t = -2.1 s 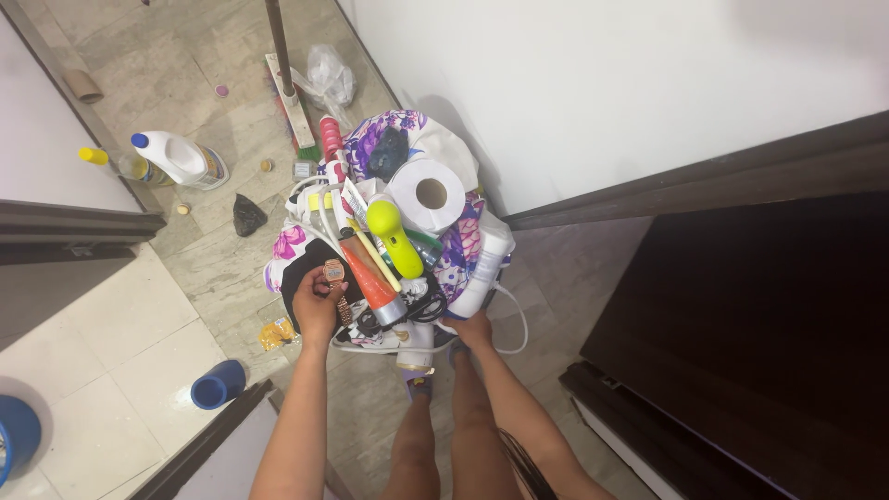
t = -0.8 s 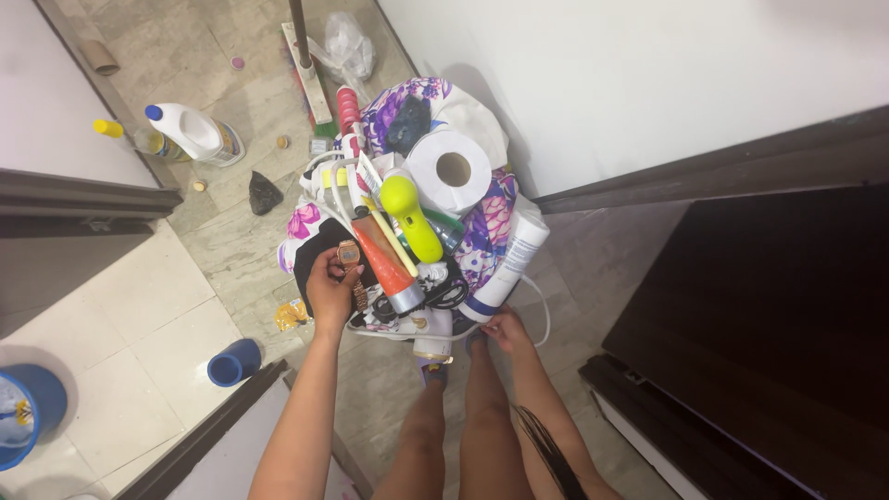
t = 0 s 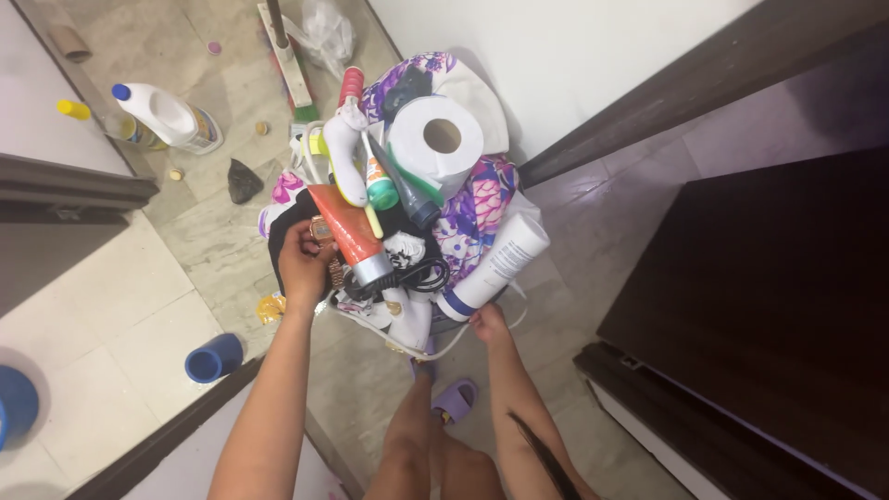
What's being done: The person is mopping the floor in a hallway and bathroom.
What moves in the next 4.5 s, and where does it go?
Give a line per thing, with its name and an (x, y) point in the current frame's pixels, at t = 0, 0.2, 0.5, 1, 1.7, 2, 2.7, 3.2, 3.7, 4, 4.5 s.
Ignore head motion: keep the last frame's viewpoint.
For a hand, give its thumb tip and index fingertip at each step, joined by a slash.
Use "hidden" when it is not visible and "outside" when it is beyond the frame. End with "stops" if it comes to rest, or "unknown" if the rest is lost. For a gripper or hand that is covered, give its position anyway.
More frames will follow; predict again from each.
purple laundry basket piled with clothes and toiletries: (403, 206) (405, 201) (403, 212) (448, 268) (473, 339) (463, 349) (456, 393) (519, 374) (587, 338) (587, 338) (571, 322)
rose gold wristwatch: (324, 236) (325, 235) (319, 239) (359, 275) (384, 313) (376, 308) (470, 274) stops
left hand: (339, 248)/(315, 226) (340, 253)/(283, 200) (342, 252)/(290, 204) (391, 299)/(357, 244) (416, 366)/(397, 311) (401, 369)/(385, 320) (366, 410)/(348, 376) (428, 388)/(411, 354) (448, 395)/(436, 364) (465, 388)/(456, 359) (460, 333)/(457, 306)
right hand: (474, 299)/(472, 296) (478, 290)/(473, 284) (473, 304)/(470, 297) (489, 353)/(481, 344) (491, 420)/(484, 414) (490, 443)/(494, 428) outside/(511, 483) (545, 444)/(546, 420) (555, 430)/(557, 406) (558, 422)/(562, 398) (530, 394)/(542, 366)

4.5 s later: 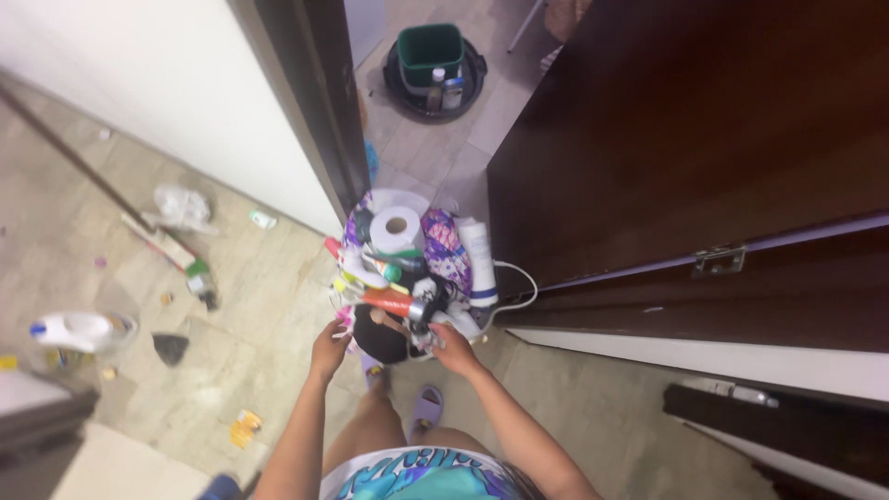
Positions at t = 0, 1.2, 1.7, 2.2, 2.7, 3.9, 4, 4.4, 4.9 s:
purple laundry basket piled with clothes and toiletries: (410, 275) (397, 225) (410, 213) (425, 187) (420, 163) (478, 174) stops
left hand: (352, 330)/(344, 314) outside outside outside outside (367, 368)/(350, 357) (363, 380)/(343, 374) (295, 373)/(281, 366) (233, 302)/(227, 298)
right hand: (431, 346)/(429, 322) (381, 283)/(386, 250) (400, 261)/(405, 234) (425, 220)/(419, 202) (434, 190)/(427, 171) (421, 243)/(401, 226) (403, 246)/(382, 232) (350, 272)/(331, 258) (273, 223)/(256, 212)

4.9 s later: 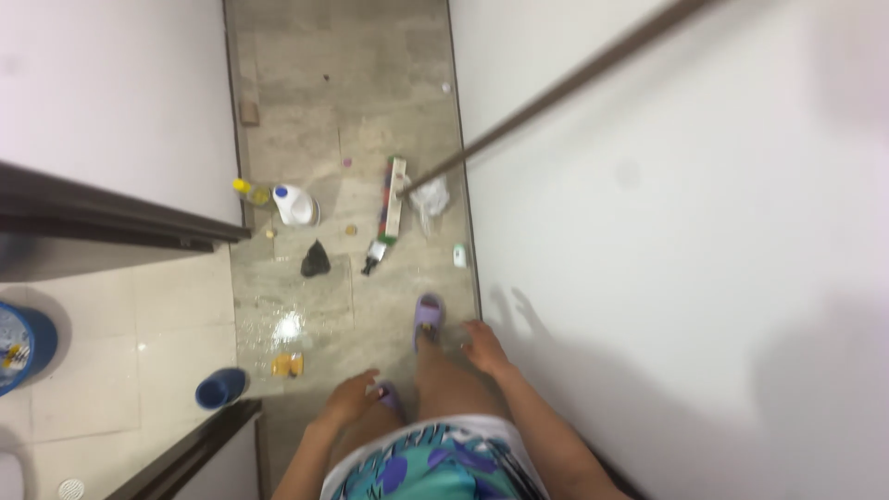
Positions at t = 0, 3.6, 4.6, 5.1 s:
small clear bottle with black pump: (375, 254) (482, 337) outside outside
left hand: (381, 390)/(377, 367) (368, 308)/(376, 298) (453, 433)/(456, 426) (493, 499)/(500, 490)
right hand: (464, 346)/(463, 320) (462, 344)/(468, 330) outside outside

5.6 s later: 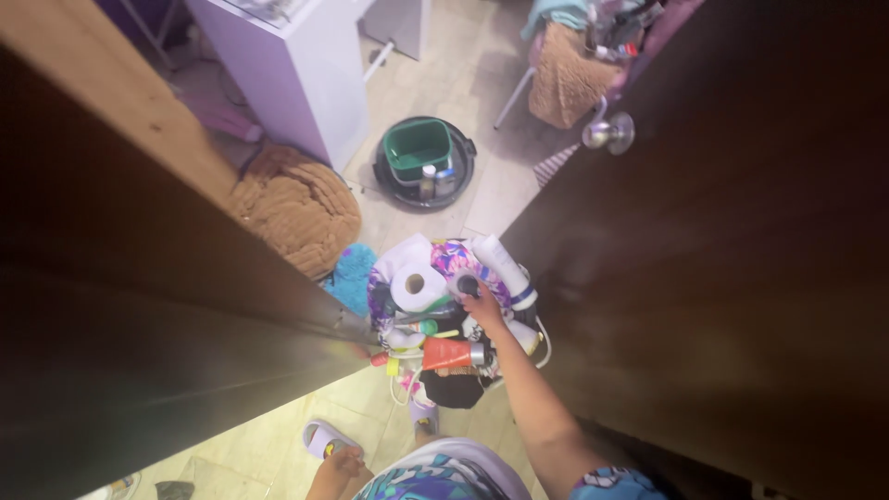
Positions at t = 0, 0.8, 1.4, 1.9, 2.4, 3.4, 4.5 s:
small clear bottle with black pump: (465, 285) (431, 258) (412, 251) hidden hidden hidden hidden
broom with brown handle: (162, 350) (162, 350) (162, 350) (162, 350) (150, 357) outside outside
left hand: (361, 453)/(366, 443) (327, 422)/(331, 413) (267, 393)/(270, 385) (156, 463)/(167, 453) (162, 437)/(170, 438) outside outside
right hand: (462, 295)/(473, 276) (461, 267)/(481, 248) (277, 388)/(271, 368) (72, 305)/(63, 277) outside outside outside

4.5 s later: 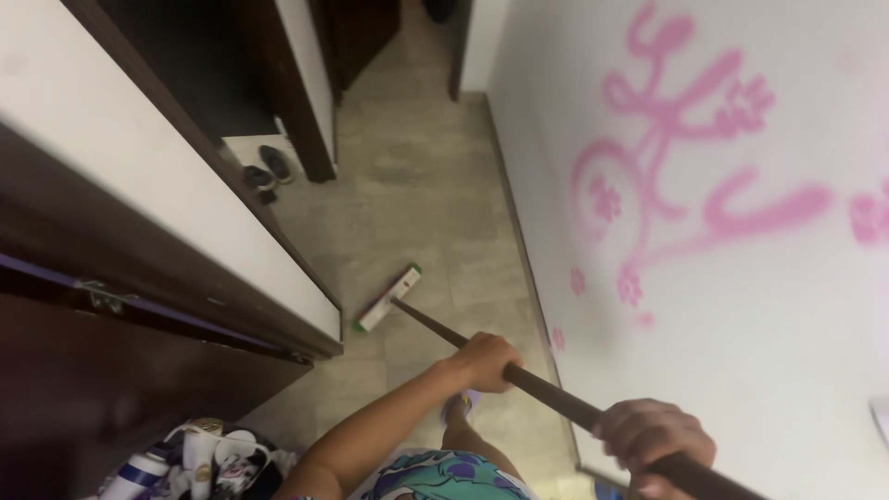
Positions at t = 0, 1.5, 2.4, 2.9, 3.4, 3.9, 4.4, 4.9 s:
broom with brown handle: (389, 297) (369, 211) (356, 126) (369, 143) (380, 134) (373, 175) (404, 223) (422, 80)
left hand: (510, 379)/(508, 379) (461, 176)/(456, 179) (375, 158)/(381, 151) (364, 164)/(376, 162) (353, 168)/(362, 173) (360, 205)/(359, 205) (368, 199)/(368, 204) (397, 95)/(399, 95)
right hand: (657, 479)/(649, 469) (519, 100)/(522, 107) (375, 129)/(379, 131) (383, 155)/(382, 157) (327, 165)/(323, 171) (341, 113)/(330, 121) (340, 98)/(339, 110) (379, 14)/(377, 19)

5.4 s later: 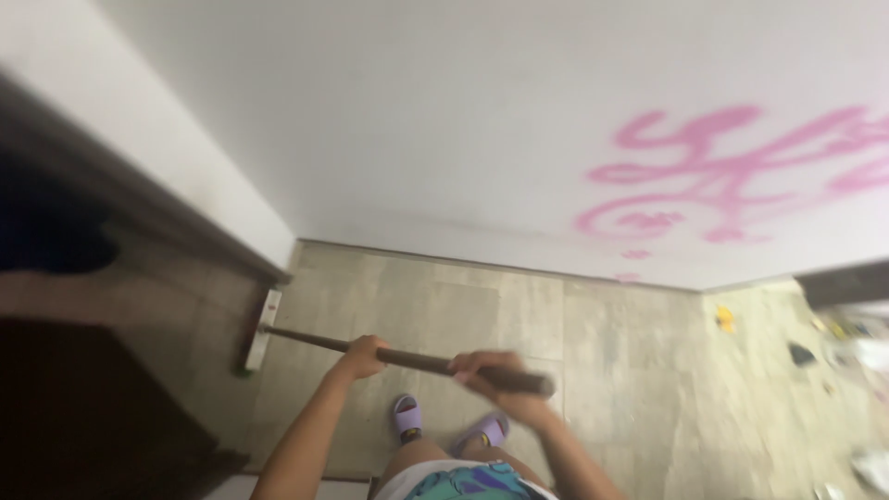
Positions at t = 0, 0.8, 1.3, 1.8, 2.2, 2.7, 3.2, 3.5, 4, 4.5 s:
broom with brown handle: (263, 329) (483, 305) (406, 218) (345, 204) (435, 233) (331, 235) (287, 291) (428, 330) (564, 331) (620, 376)
left hand: (383, 358)/(386, 358) (537, 323)/(536, 314) (474, 246)/(475, 248) (435, 264)/(437, 262) (501, 311)/(502, 305) (417, 341)/(421, 322) (400, 365)/(403, 359) (478, 420)/(484, 423) (509, 375)/(504, 380) outside
right hand: (460, 378)/(461, 380) (491, 295)/(508, 296) (575, 194)/(579, 200) (523, 214)/(521, 220) (531, 240)/(537, 251) (476, 272)/(484, 285) (502, 343)/(503, 370) (632, 492)/outside (434, 469)/(444, 483) outside

